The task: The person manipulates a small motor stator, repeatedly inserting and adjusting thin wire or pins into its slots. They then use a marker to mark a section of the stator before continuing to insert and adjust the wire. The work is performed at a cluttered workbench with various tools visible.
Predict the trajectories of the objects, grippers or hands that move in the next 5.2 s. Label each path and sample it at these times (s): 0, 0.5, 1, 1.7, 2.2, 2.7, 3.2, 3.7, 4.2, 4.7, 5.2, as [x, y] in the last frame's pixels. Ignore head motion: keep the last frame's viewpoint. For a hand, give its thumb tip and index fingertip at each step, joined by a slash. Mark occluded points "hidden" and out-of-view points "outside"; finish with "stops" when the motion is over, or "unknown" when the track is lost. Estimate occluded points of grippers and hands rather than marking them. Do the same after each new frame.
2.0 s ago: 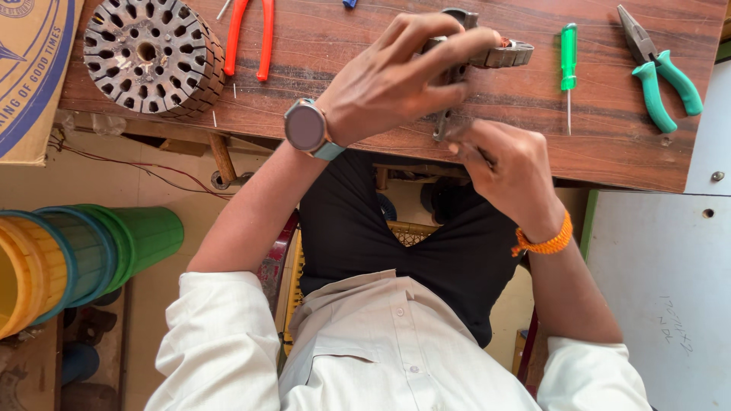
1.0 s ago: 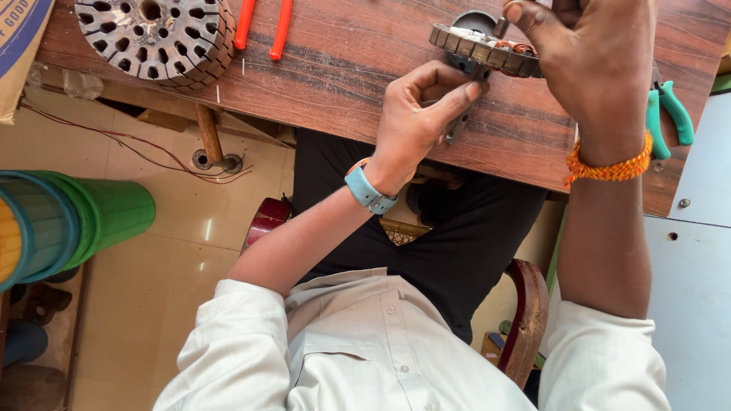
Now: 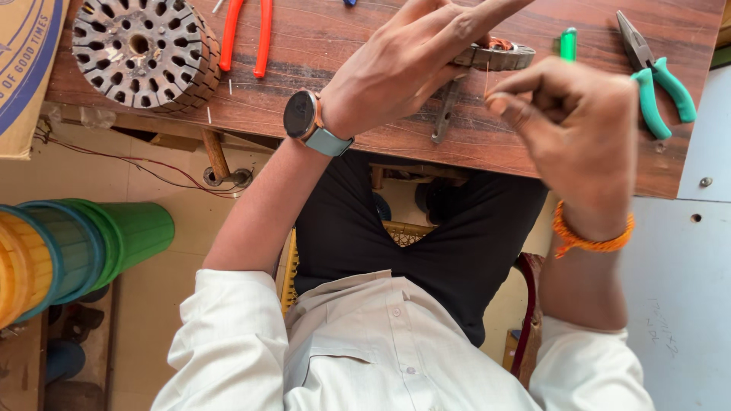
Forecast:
motor stator with shaft and copper windings: [482, 55] [466, 51] [451, 52] [463, 46] [480, 63] [474, 64] [475, 68] [477, 72] [475, 69] [475, 57] [457, 55]
thin copper wire: [487, 78] hidden hidden hidden hidden hidden hidden [501, 75] hidden hidden hidden
left hand: [457, 64]/outside [439, 117]/[449, 103] [448, 100]/[444, 94] [446, 72]/[456, 74] [463, 66]/[510, 14] [457, 71]/[507, 27] [459, 68]/outside [460, 67]/[517, 5] [458, 60]/[512, 8] [447, 114]/[465, 96] [451, 100]/[456, 93]
right hand: [500, 96]/[503, 91] [459, 142]/[461, 138] [477, 32]/[474, 32] outside [580, 32]/[590, 36] [484, 110]/[487, 112] [487, 119]/[487, 115] [508, 98]/[509, 97] [471, 133]/[463, 128] [491, 150]/[477, 142] [495, 47]/[496, 47]

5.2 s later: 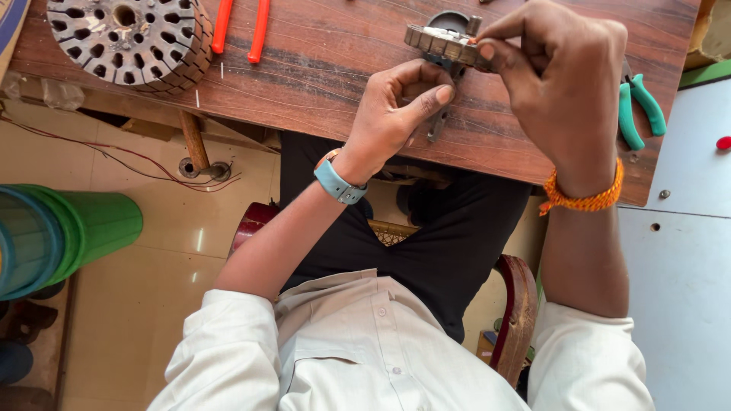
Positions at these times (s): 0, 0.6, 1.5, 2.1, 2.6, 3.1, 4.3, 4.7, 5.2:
motor stator with shaft and copper windings: [455, 48] [465, 46] [486, 60] [475, 64] [469, 57] [452, 48] [490, 53] [484, 59] [487, 59]
thin copper wire: hidden [480, 17] [503, 73] hidden hidden hidden [503, 67] [502, 68] hidden
left hand: [447, 91]/[451, 86] [438, 63]/[451, 67] [455, 63]/outside [462, 75]/[494, 45] [437, 106]/[448, 97] [439, 88]/[443, 88] [456, 64]/outside [454, 62]/outside [456, 59]/[524, 13]
right hand: [495, 39]/[496, 39] [502, 9]/[497, 7] [518, 90]/[522, 84] [489, 107]/[492, 110] [470, 143]/[470, 140] [480, 23]/[479, 22] [515, 79]/[524, 78] [511, 76]/[519, 75] [487, 95]/[491, 98]

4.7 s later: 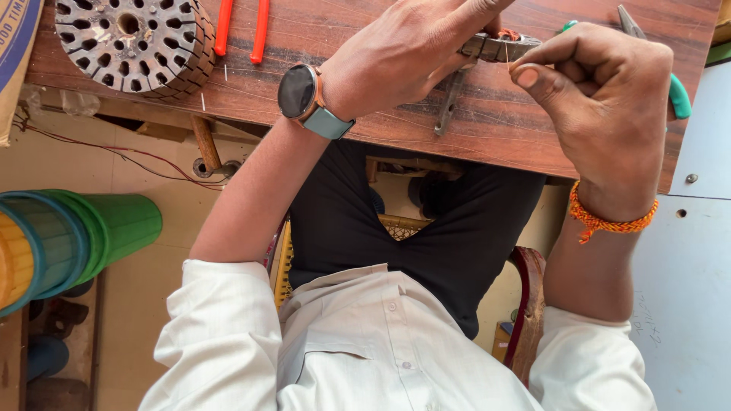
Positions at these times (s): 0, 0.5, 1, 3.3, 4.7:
motor stator with shaft and copper windings: [489, 48] [491, 48] [486, 50] [498, 47] [471, 45]
left hand: [458, 52]/outside [461, 49]/outside [460, 48]/outside [479, 69]/[505, 31] [453, 100]/[460, 86]
right hand: [517, 64]/[525, 64] [494, 85]/[498, 88] [529, 67]/[523, 68] unknown

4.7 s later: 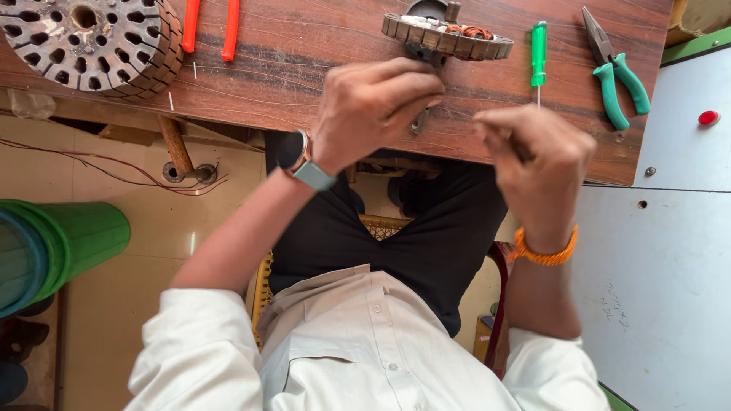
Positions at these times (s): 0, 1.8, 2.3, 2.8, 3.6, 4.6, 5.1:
motor stator with shaft and copper windings: [447, 40] [481, 42] [468, 40] [457, 45] outside stops
left hand: [430, 95]/[437, 81] [452, 52]/[496, 11] [439, 53]/[476, 12] [432, 68]/[464, 13] [396, 126]/[389, 66] outside outside
right hand: [477, 118]/[478, 115] [593, 11]/[591, 16] [476, 87]/[482, 81] [414, 152]/[415, 150] [463, 220]/[451, 227] [625, 59]/[597, 66] [632, 70]/[607, 78]

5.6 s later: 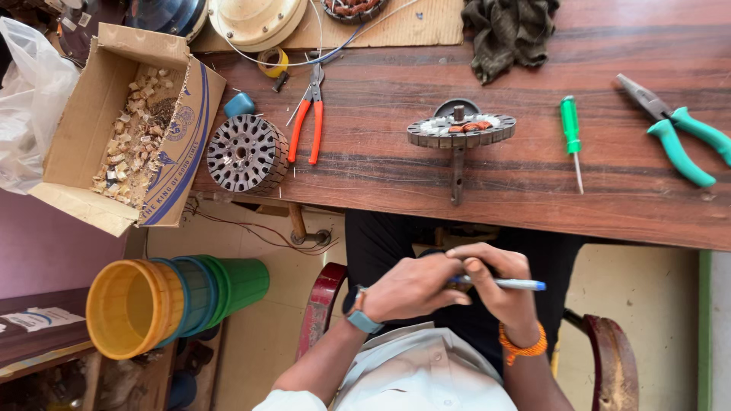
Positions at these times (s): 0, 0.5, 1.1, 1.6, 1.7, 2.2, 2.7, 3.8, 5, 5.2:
motor stator with shaft and copper windings: [460, 132] [460, 132] [466, 110] [443, 59] [438, 45] [450, 57] [450, 62] [446, 70] [458, 88] [458, 88]
black and blue permanent marker: [493, 282] [688, 305] outside [690, 97] [693, 87] [677, 155] [665, 138] [613, 121] [703, 152] [690, 150]
left hand: [465, 301]/[468, 275] [388, 210]/[374, 210] [465, 127]/[473, 95] [458, 69]/[443, 74] [455, 62]/[450, 63] [464, 77]/[463, 79] [460, 83]/[462, 91] [438, 65]/[426, 114] [470, 103]/[465, 119] [467, 112]/[462, 121]
right hand: [467, 265]/[457, 256] [728, 322]/[667, 288] [680, 318]/[687, 294] [507, 62]/[528, 33] [502, 46]/[523, 17] [493, 77]/[508, 49] [502, 53]/[522, 21] [543, 17]/[499, 51] [517, 52]/[539, 21] [517, 56]/[523, 27]

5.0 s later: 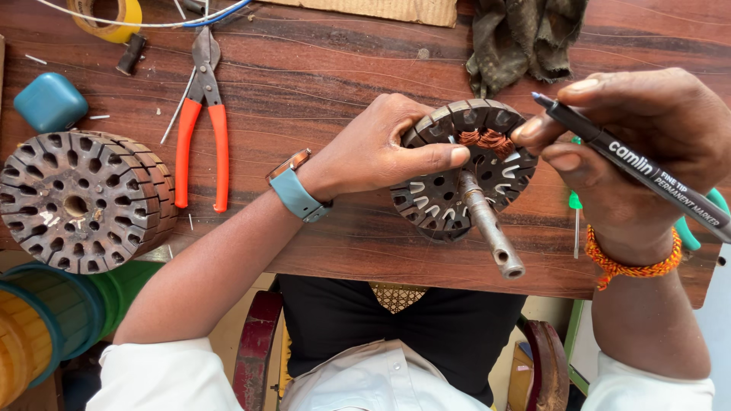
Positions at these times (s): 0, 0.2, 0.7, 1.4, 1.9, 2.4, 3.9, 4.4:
motor stator with shaft and copper windings: [464, 167] [463, 169] [462, 168] [459, 165] [459, 164] [459, 164] [467, 124] [470, 139]
black and blue permanent marker: [637, 167] [634, 164] [608, 161] [600, 147] [601, 140] [589, 143] [671, 102] [668, 121]
left hand: [463, 162]/[443, 162] [459, 176]/[439, 164] [463, 167]/[452, 153] [463, 158]/[444, 156] [463, 160]/[446, 156] [462, 156]/[442, 157] [443, 148]/[451, 114] [426, 142]/[461, 117]
right hand: [562, 135]/[594, 80] [574, 160]/[578, 94] [513, 132]/[532, 102] [485, 132]/[501, 113] [485, 130]/[501, 109] [482, 130]/[500, 115] [587, 96]/[584, 55] [619, 125]/[593, 64]

